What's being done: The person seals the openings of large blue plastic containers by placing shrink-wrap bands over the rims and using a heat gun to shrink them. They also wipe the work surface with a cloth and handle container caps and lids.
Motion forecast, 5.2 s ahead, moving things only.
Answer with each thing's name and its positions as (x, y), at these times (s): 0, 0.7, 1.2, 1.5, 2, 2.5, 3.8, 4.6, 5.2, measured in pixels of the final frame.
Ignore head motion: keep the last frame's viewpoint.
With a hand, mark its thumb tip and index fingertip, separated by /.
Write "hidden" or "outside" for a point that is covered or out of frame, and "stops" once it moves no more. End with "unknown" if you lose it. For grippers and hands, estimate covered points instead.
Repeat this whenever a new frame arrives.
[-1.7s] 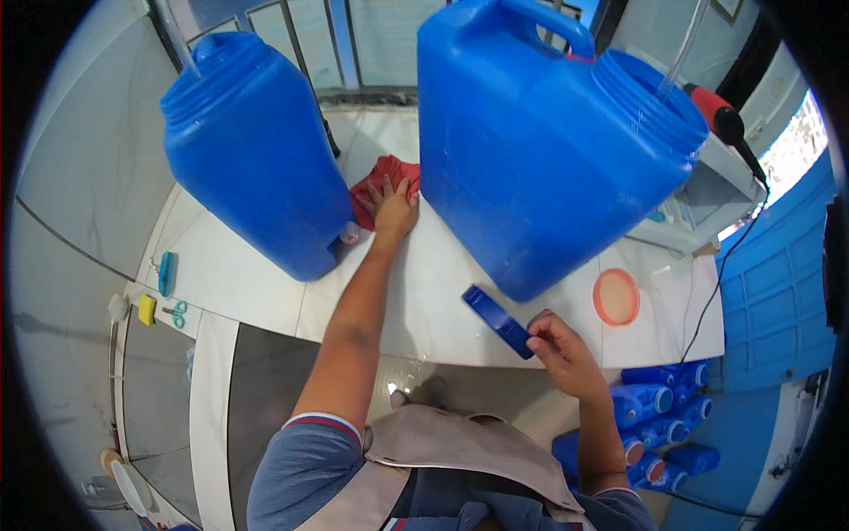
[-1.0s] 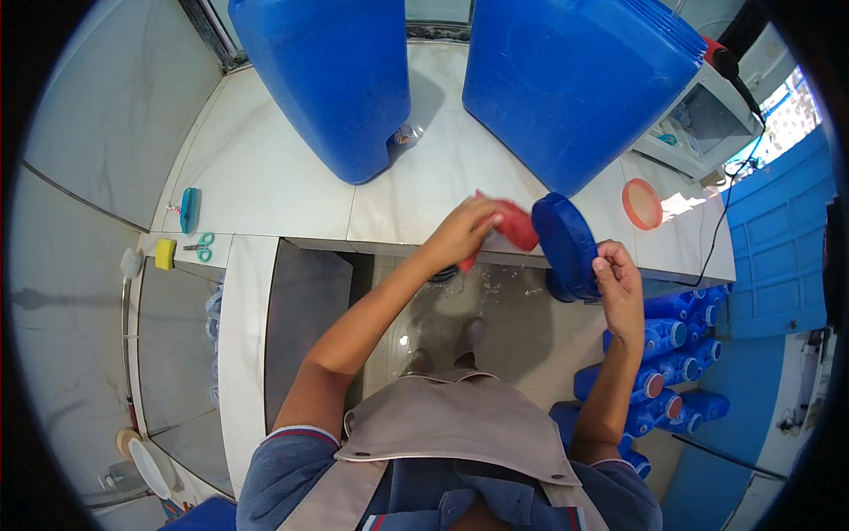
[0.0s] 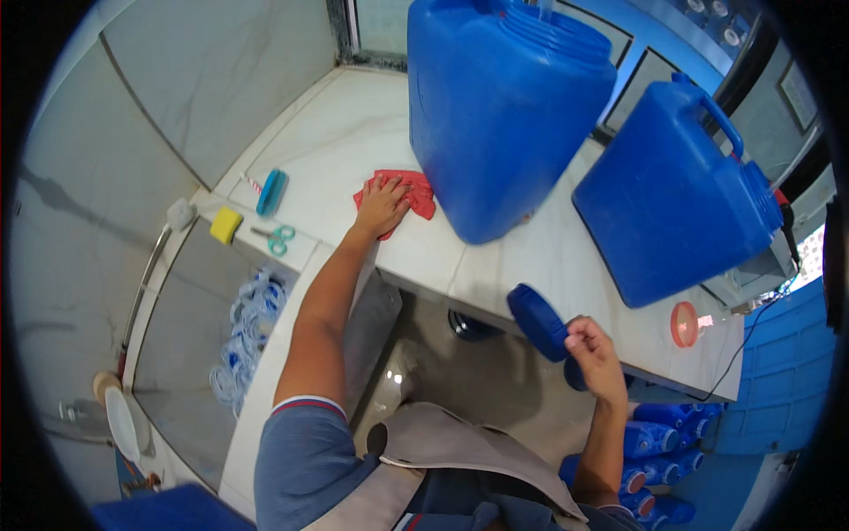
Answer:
red cloth: (402, 194) (353, 245) (240, 426) (231, 412) (298, 317) (382, 170) (286, 143) stops
dark blue screw lid: (539, 321) (470, 333) (512, 409) (535, 399) (555, 375) (525, 299) (183, 273) (209, 255) (307, 206)
left hand: (407, 201)/(407, 186) (368, 257)/(355, 237) (239, 436)/(227, 424) (242, 420)/(228, 407) (332, 308)/(309, 292) (410, 182)/(408, 164) (149, 272)/(149, 270) (195, 267)/(190, 254) (280, 226)/(296, 205)
right hand: (566, 338)/(567, 335) (504, 342)/(505, 341) (547, 411)/(545, 407) (566, 402)/(563, 397) (581, 379)/(579, 378) (556, 313)/(556, 312) (203, 279)/(200, 272) (555, 202)/(550, 209) (512, 118)/(508, 117)

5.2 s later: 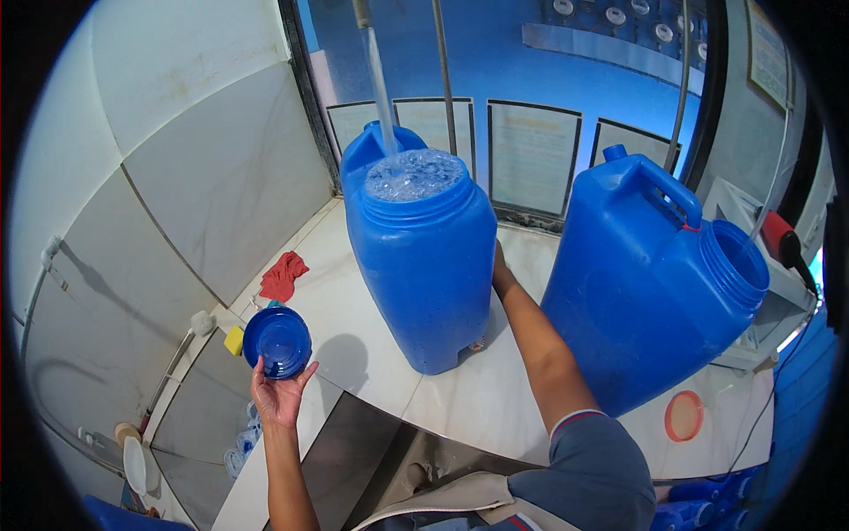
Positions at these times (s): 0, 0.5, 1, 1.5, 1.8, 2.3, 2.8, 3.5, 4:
dark blue screw lid: (277, 342) (260, 280) (427, 177) (399, 182) (391, 179) (454, 176) (407, 179) (445, 176) (454, 177)
left hand: (254, 358)/(272, 340) (228, 292)/(246, 267) (417, 197)/(422, 166) (371, 153)/(377, 134) (354, 155)/(338, 153) (396, 150)/(369, 141) (366, 163)/(360, 152) (400, 158)/(373, 155) (410, 151)/(385, 143)
right hand: (470, 241)/(468, 239) (500, 240)/(505, 228) (443, 141)/(414, 143) (448, 136)/(454, 143) (442, 131)/(447, 163) (467, 129)/(461, 148) (437, 156)/(436, 155) (454, 142)/(442, 142) (431, 142)/(413, 137)

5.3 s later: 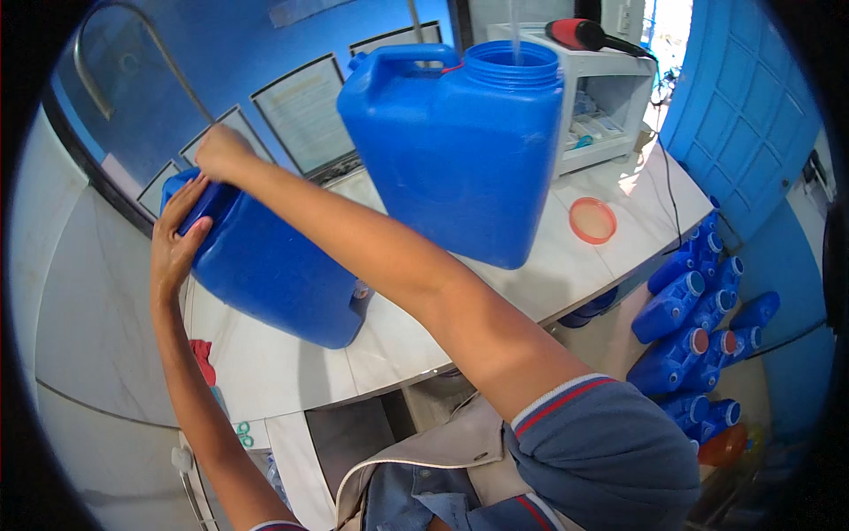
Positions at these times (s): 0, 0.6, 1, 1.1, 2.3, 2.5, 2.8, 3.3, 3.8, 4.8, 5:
printed shrink-wrap band: hidden hidden hidden hidden (621, 171) (614, 180) (513, 258) (213, 251) (199, 192) (207, 193) (208, 192)
left hand: (214, 217)/(205, 179) (579, 231)/(584, 207) (577, 209)/(571, 205) (573, 210)/(568, 208) (605, 173)/(601, 173) (602, 196)/(596, 199) (484, 262)/(485, 269) (180, 271)/(185, 257) (172, 227)/(168, 215) (185, 236)/(171, 219) (175, 227)/(166, 215)
right hand: (202, 154)/(205, 153) (575, 175)/(568, 176) (532, 143)/(529, 138) (529, 144)/(527, 141) (618, 166)/(610, 165) (608, 197)/(604, 197) (500, 258)/(500, 257) (281, 188)/(277, 189) (260, 148)/(222, 132) (223, 148)/(207, 133) (212, 146)/(203, 136)

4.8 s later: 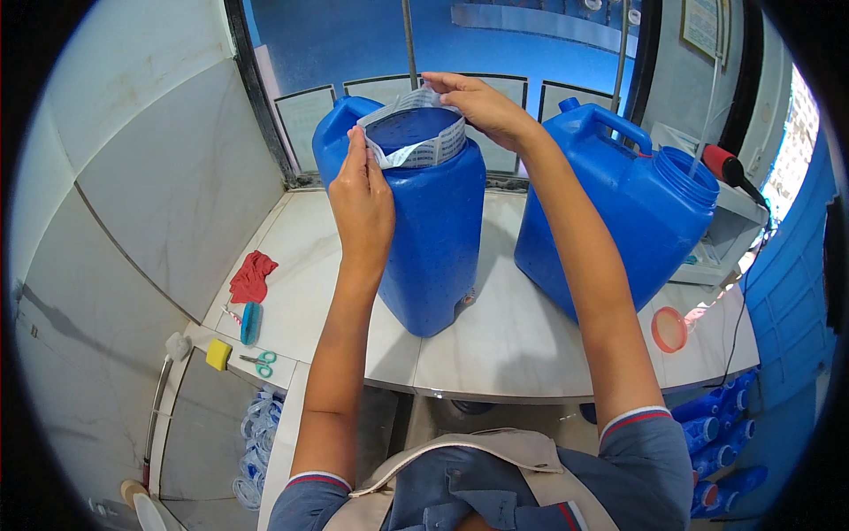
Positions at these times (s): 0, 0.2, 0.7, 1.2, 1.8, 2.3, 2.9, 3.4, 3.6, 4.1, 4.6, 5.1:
red and black heat gun: (723, 165) (723, 165) (723, 165) (723, 165) (723, 165) (723, 165) (723, 165) (708, 159) (739, 173) (762, 343) (620, 238) (632, 162)
left hand: (367, 152)/(356, 128) (362, 138)/(351, 122) (355, 137)/(349, 126) (382, 148)/(347, 131) (388, 159)/(347, 142) (378, 164)/(348, 150) (680, 309)/(703, 287) (693, 299)/(700, 285) (697, 301)/(703, 287) (429, 200)/(386, 172) (407, 160)/(350, 137) (407, 162)/(360, 139)
right hand: (441, 102)/(423, 79) (428, 93)/(415, 79) (449, 72)/(451, 69) (439, 146)/(467, 84) (446, 144)/(462, 93) (444, 149)/(464, 107) (749, 206)/(745, 191) (723, 181)/(723, 173) (742, 196)/(746, 183) (738, 400)/(726, 371) (615, 310)/(600, 289) (635, 217)/(618, 220)

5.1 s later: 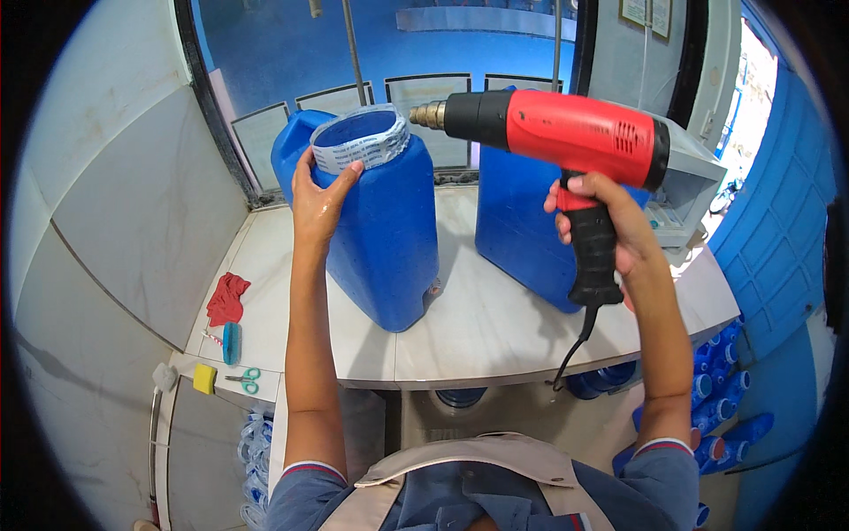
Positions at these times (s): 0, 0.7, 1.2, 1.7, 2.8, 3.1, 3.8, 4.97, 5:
red and black heat gun: (564, 133) (434, 47) (520, 71) (573, 179) (568, 177) (539, 93) (435, 125) (764, 278) (768, 268)
left hand: (357, 164)/(313, 150) (366, 167)/(310, 154) (363, 167)/(307, 156) (335, 168)/(296, 160) (304, 161)/(306, 150) (277, 167)/(282, 160) (231, 197)/(243, 178) (340, 112)/(288, 120) (355, 110)/(301, 120)
right hand: (571, 181)/(557, 187) (448, 76)/(459, 94) (548, 123)/(544, 147) (575, 242)/(563, 236) (563, 229)/(552, 226) (548, 126)/(539, 144) (459, 210)/(465, 192) (733, 327)/(731, 310) (741, 307)/(740, 295)

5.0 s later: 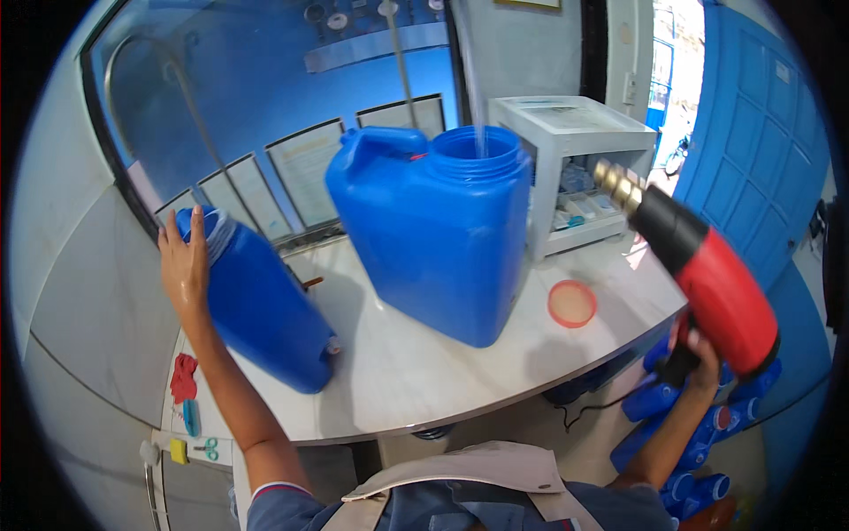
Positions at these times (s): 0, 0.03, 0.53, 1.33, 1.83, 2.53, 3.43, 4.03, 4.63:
dark blue screw lid: (211, 230) (211, 230) (213, 219) (200, 230) (243, 221) (229, 200) (224, 207) stops
large blue plastic container: (263, 305) (263, 305) (265, 299) (225, 296) (249, 302) (250, 325) (282, 328) stops
printed shrink-wrap band: (219, 235) (219, 235) (220, 220) (205, 238) (251, 229) (238, 207) (225, 212) stops
red and black heat gun: (710, 281) (718, 262) (572, 106) (567, 112) stops
left hand: (193, 216)/(168, 225) (207, 208)/(181, 219) (228, 220)/(199, 225) (158, 213)/(176, 224) (194, 263)/(211, 262) (207, 359)/(220, 347) (205, 328)/(181, 336) (212, 301)/(189, 286) (580, 335)/(575, 323)
right hand: (679, 343)/(676, 319) (690, 312)/(689, 294) (588, 120)/(587, 111) (237, 285)/(233, 257) (198, 256)/(200, 227) (241, 232)/(266, 179) (476, 400)/(443, 394) (539, 395)/(512, 395) (598, 243)/(589, 241)

